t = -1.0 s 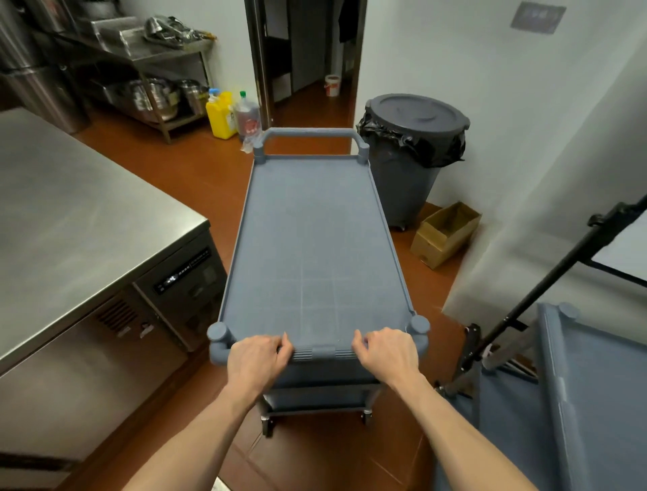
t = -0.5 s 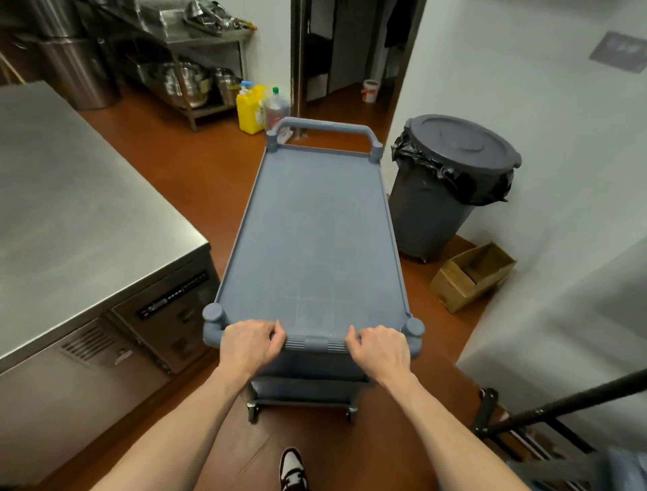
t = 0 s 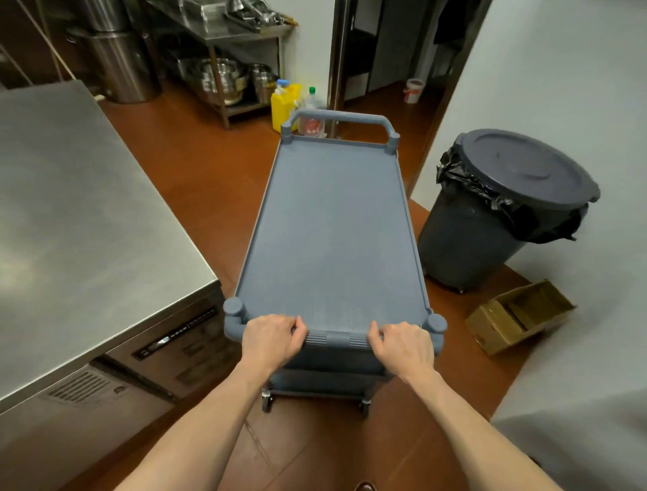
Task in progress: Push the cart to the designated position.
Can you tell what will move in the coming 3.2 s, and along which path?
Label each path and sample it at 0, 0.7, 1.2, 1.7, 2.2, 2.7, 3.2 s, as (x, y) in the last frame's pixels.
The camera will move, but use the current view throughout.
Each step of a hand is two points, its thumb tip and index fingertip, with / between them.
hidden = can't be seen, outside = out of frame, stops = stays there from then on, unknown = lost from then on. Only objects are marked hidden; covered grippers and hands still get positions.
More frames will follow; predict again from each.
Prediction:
gray plastic utility cart: (335, 233) (319, 165) (290, 139) (250, 123) (218, 114) (210, 111) (213, 111)
left hand: (295, 320)/(281, 342) (300, 234)/(293, 252) (284, 203)/(281, 220) (252, 181)/(250, 196) (226, 169)/(225, 185) (222, 165)/(221, 180) (214, 167)/(218, 179)
right hand: (375, 323)/(391, 351) (360, 226)/(375, 244) (334, 191)/(351, 207) (300, 166)/(317, 179) (271, 157)/(286, 166) (266, 152)/(283, 162) (261, 152)/(275, 156)

